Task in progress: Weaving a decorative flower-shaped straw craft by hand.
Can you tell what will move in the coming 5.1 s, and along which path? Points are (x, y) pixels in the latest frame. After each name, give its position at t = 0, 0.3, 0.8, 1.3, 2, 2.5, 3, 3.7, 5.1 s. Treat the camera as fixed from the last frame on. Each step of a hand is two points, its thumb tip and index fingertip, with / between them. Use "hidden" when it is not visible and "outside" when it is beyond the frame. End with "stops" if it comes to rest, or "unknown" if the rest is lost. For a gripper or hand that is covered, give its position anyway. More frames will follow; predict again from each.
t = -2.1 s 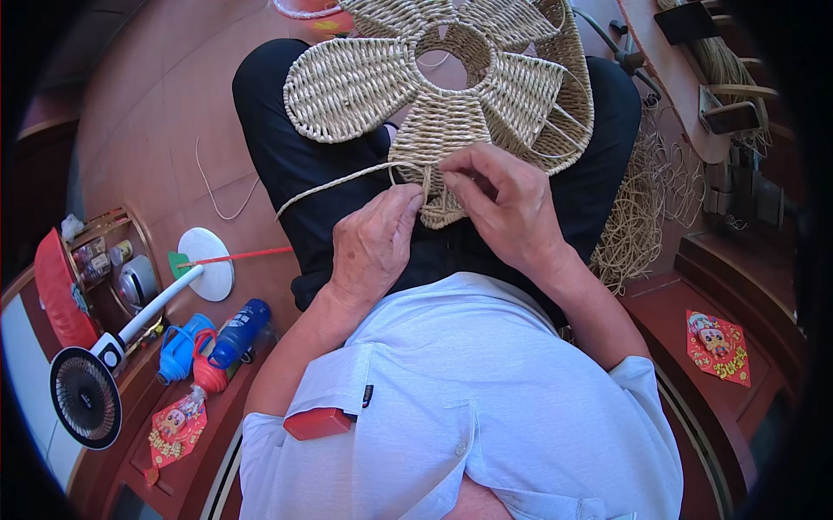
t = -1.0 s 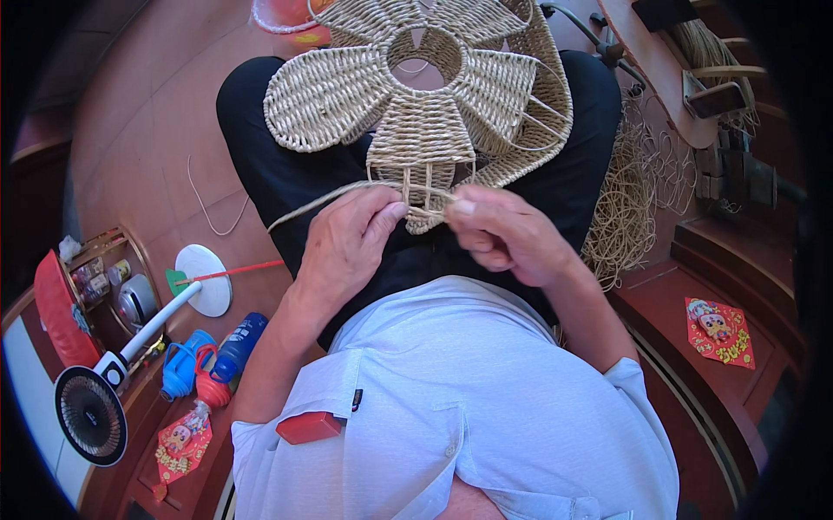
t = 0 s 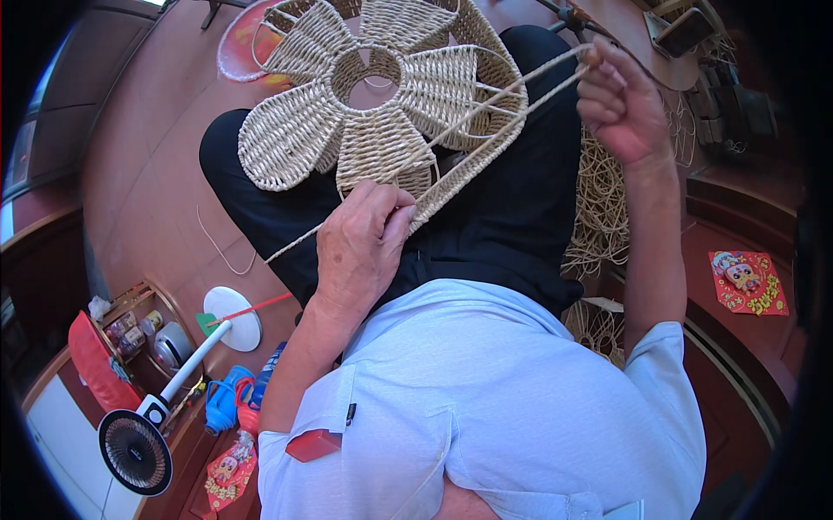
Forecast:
long twisted straw cord: (514, 86) (531, 104) (544, 164) (527, 188) (527, 178) (524, 182) (525, 172) (526, 178) (525, 181)
left hand: (407, 210)/(404, 205) (412, 211)/(409, 203) (410, 212)/(405, 209) (413, 210)/(407, 206) (409, 225)/(415, 207) (414, 226)/(414, 205) (413, 222)/(416, 199) (413, 230)/(415, 208) (411, 231)/(413, 208)
right hand: (605, 48)/(594, 58) (596, 97)/(595, 94) (710, 56)/(699, 47) (453, 249)/(435, 226) (447, 267)/(427, 210) (445, 262)/(419, 214) (445, 232)/(426, 207) (444, 263)/(419, 219) (427, 219)/(423, 217)

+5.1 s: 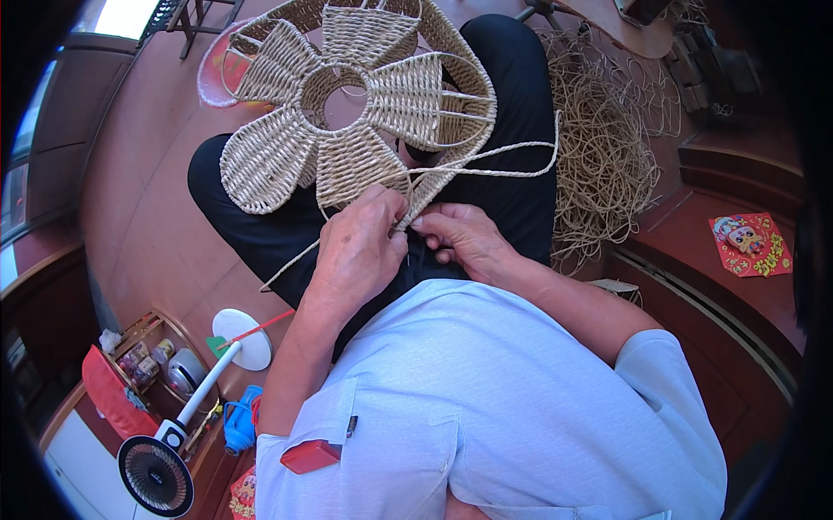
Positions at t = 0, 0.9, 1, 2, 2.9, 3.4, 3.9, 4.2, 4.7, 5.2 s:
long twisted straw cord: (505, 173) (504, 176) (503, 178) (507, 184) (506, 179) (507, 181) (506, 187) (507, 217) (575, 182) (452, 223)
left hand: (397, 237)/(396, 214) (402, 237)/(395, 215) (402, 237)/(395, 216) (404, 238)/(398, 218) (404, 237)/(398, 218) (402, 236)/(396, 218) (404, 236)/(398, 218) (410, 227)/(406, 215) (429, 224)/(434, 213) (430, 224)/(432, 215)
right hand: (412, 223)/(409, 222) (414, 225)/(409, 225) (414, 225)/(409, 226) (422, 228)/(413, 223) (427, 218)/(424, 221) (420, 221)/(416, 221) (438, 228)/(442, 231) (607, 188)/(610, 176) (696, 162)/(698, 165) (462, 218)/(454, 205)

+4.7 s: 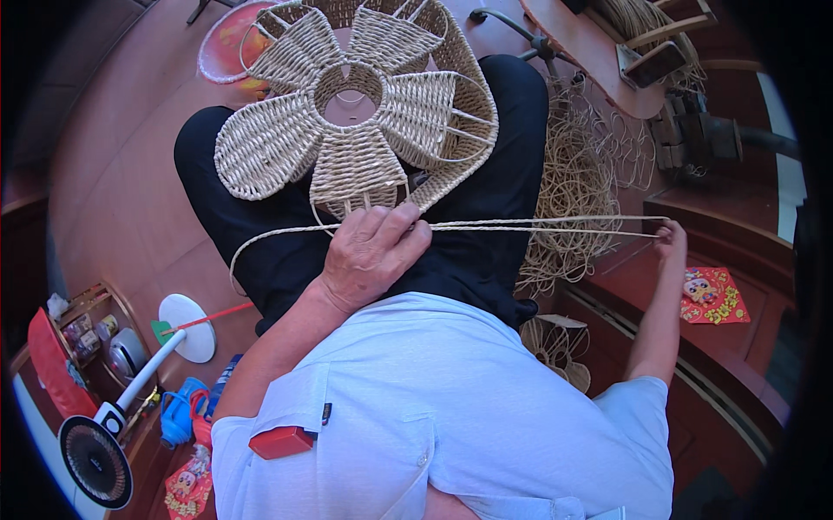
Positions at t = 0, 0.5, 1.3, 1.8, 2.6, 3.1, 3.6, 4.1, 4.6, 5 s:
long twisted straw cord: (547, 221) (433, 240) (472, 236) (533, 201) (455, 208) (452, 218) (453, 207) (451, 209) (349, 211) (328, 203)
left hand: (411, 237)/(420, 228) (412, 238)/(418, 229) (407, 230)/(410, 223) (401, 227)/(401, 216) (369, 218)/(367, 209) (368, 217)/(368, 209) (355, 228)/(347, 194) (360, 231)/(352, 157) (296, 230)/(296, 216) (281, 196)/(279, 190)
right hand: (663, 218)/(664, 222) (444, 237)/(437, 223) (517, 208)/(508, 193) (648, 179)/(642, 177) (409, 236)/(400, 213) (406, 234)/(399, 218) (404, 245)/(386, 223) (399, 242)/(381, 226) (399, 244)/(383, 221) (374, 258)/(361, 232)

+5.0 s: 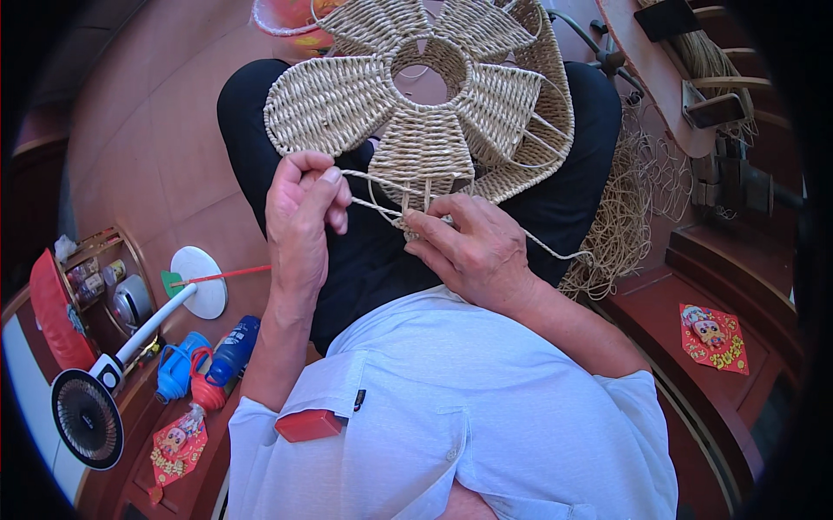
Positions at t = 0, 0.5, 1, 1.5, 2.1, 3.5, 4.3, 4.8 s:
long twisted straw cord: (384, 182) (383, 163) (395, 163) (394, 176) (394, 198) (273, 191) (293, 176) (330, 209)
left hand: (334, 167)/(331, 159) (340, 160)/(335, 156) (385, 201)/(374, 182) (352, 219)/(354, 195) (349, 219)/(347, 211) (154, 219)/(158, 225) (187, 195)/(190, 195) (365, 234)/(362, 204)
right hand: (422, 247)/(415, 219) (408, 237)/(406, 212) (411, 237)/(409, 216) (469, 228)/(467, 205) (447, 232)/(451, 212) (391, 224)/(411, 224) (391, 221)/(408, 216) (399, 229)/(407, 216)

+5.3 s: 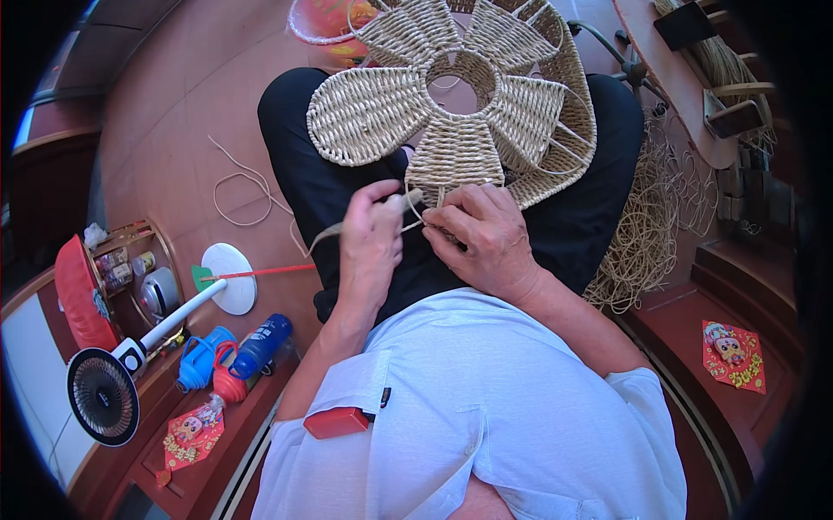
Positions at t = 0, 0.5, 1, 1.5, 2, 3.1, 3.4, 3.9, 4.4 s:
long twisted straw cord: (332, 230) (321, 220) (362, 241) (292, 207) (411, 204) (367, 230) (370, 235) (543, 189) (562, 223)
left hand: (400, 199)/(396, 185) (210, 236)/(220, 221) (301, 221)/(301, 198) (126, 252)/(120, 243) (411, 252)/(415, 235) (432, 224)/(440, 227) (435, 229)/(433, 218) (464, 222)/(464, 214) (485, 218)/(478, 212)
right hand: (434, 233)/(435, 218) (419, 225)/(427, 216) (436, 201)/(448, 200) (441, 199)/(450, 195) (440, 196)/(450, 193) (457, 218)/(456, 200) (454, 208)/(467, 208) (623, 195)/(624, 217) (546, 275)/(532, 259)

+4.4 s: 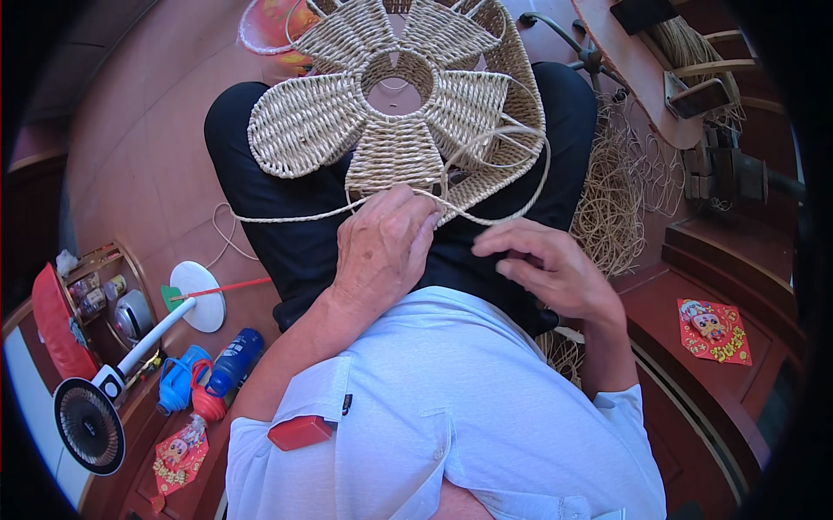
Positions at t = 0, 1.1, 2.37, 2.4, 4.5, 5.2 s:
flower-shaped woven straw basket: (398, 100) (396, 102) (402, 99) (397, 101) (380, 105) (400, 100)
long twisted straw cord: (514, 216) (462, 222) (472, 198) (481, 187) (593, 236) (472, 198)
left hand: (434, 219)/(426, 212) (435, 234)/(424, 223) (429, 225)/(427, 220) (426, 225)/(424, 219) (450, 213)/(442, 209) (428, 206)/(415, 208)
right hand: (502, 271)/(485, 255) (496, 258)/(483, 244) (531, 207)/(529, 203) (560, 196)/(553, 195) (710, 295)/(707, 291) (529, 212)/(530, 207)

